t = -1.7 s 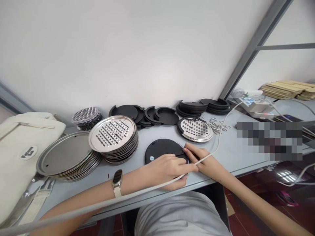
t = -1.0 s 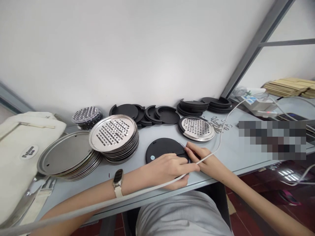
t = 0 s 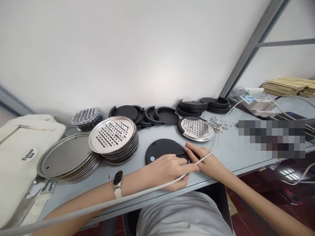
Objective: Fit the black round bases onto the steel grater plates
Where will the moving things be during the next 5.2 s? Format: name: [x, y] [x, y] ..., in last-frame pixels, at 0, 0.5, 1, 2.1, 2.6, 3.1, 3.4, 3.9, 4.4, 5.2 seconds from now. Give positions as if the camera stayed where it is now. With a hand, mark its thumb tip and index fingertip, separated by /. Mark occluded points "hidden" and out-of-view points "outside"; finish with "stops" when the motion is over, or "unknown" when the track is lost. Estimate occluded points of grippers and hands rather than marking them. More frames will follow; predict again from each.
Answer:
black round base with blue sticker on a steel grater plate: [166, 155] [166, 155] [166, 155] [166, 155] [167, 156] [167, 156] [167, 155] [168, 156] [161, 151] [159, 150]
small metal wire clip: [184, 147] [184, 147] [183, 147] [186, 148] [184, 147] [184, 147] [184, 147] [186, 148] [189, 148] [194, 148]
left hand: [187, 175]/[197, 171] [188, 176]/[195, 172] [187, 176]/[194, 173] [188, 176]/[197, 172] [187, 175]/[195, 173] [187, 175]/[197, 172] [188, 175]/[198, 171] [188, 176]/[197, 170] [180, 164]/[192, 160] [178, 162]/[186, 159]
right hand: [185, 150]/[189, 155] [185, 150]/[189, 154] [184, 149]/[188, 154] [186, 151]/[193, 158] [185, 149]/[191, 156] [185, 149]/[191, 156] [185, 149]/[192, 157] [186, 151]/[194, 158] [187, 159]/[193, 165] [196, 147]/[206, 158]

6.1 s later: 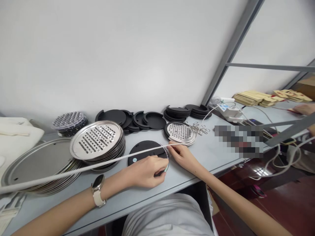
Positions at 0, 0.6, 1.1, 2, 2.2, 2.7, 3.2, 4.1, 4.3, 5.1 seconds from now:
right hand: [168, 146]/[173, 155] [165, 147]/[168, 156] [165, 147]/[168, 157] [166, 148]/[167, 156] [166, 149]/[167, 157] [166, 149]/[167, 157] [167, 151]/[168, 156] [167, 151]/[168, 160] [167, 151]/[169, 160] [170, 151]/[172, 157]

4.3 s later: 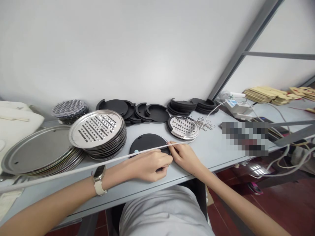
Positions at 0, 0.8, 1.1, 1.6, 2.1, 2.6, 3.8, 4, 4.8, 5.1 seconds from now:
small metal wire clip: [168, 144] [170, 142] [169, 144] [168, 143] [168, 144] [168, 144] [168, 144] [169, 144] [168, 139] [172, 133]
right hand: [169, 144]/[171, 153] [172, 144]/[174, 151] [170, 145]/[174, 154] [169, 144]/[171, 154] [170, 146]/[174, 155] [170, 146]/[172, 154] [170, 147]/[174, 155] [170, 148]/[174, 155] [175, 144]/[168, 140] [176, 140]/[172, 133]

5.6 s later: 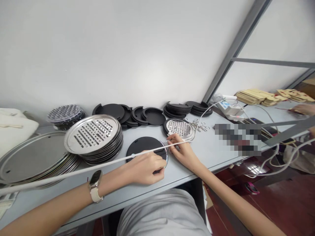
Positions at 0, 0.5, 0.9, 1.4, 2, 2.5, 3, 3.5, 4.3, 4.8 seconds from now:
small metal wire clip: [168, 140] [163, 144] [163, 144] [162, 145] [162, 144] [162, 144] [162, 145] [163, 145] stops
left hand: [161, 169]/[156, 173] [161, 170]/[156, 172] [160, 170]/[155, 172] [161, 169]/[154, 172] [161, 169]/[155, 171] [161, 169]/[156, 171] [161, 169]/[156, 172] [161, 169]/[156, 172] [162, 178]/[158, 146] [161, 172]/[158, 146]
right hand: [170, 143]/[167, 141] [164, 145]/[165, 146] [164, 146]/[166, 147] [164, 146]/[166, 149] [164, 145]/[166, 146] [165, 146]/[164, 146] [165, 146]/[168, 150] [165, 147]/[170, 153] stops

